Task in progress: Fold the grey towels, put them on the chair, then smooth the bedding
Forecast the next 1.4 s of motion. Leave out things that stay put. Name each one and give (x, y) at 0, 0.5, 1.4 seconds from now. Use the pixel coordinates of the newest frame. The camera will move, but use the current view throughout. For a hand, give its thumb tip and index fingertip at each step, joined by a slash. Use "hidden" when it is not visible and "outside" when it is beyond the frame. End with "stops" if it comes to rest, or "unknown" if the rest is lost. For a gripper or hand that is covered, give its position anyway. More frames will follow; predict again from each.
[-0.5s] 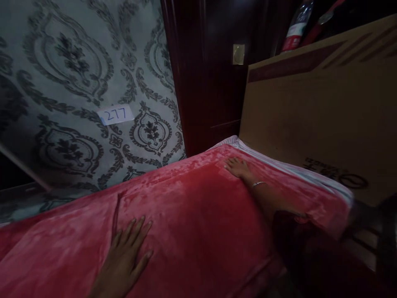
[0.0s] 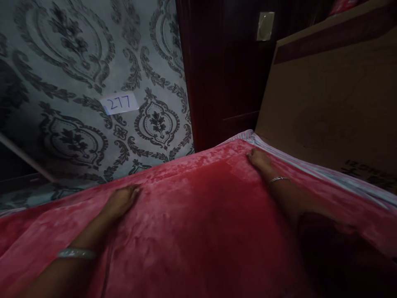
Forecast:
left hand: (138, 188)/(139, 189) (138, 185)/(134, 192) (160, 197)/(161, 184)
right hand: (247, 153)/(251, 153) (246, 150)/(250, 152) (239, 155)/(240, 151)

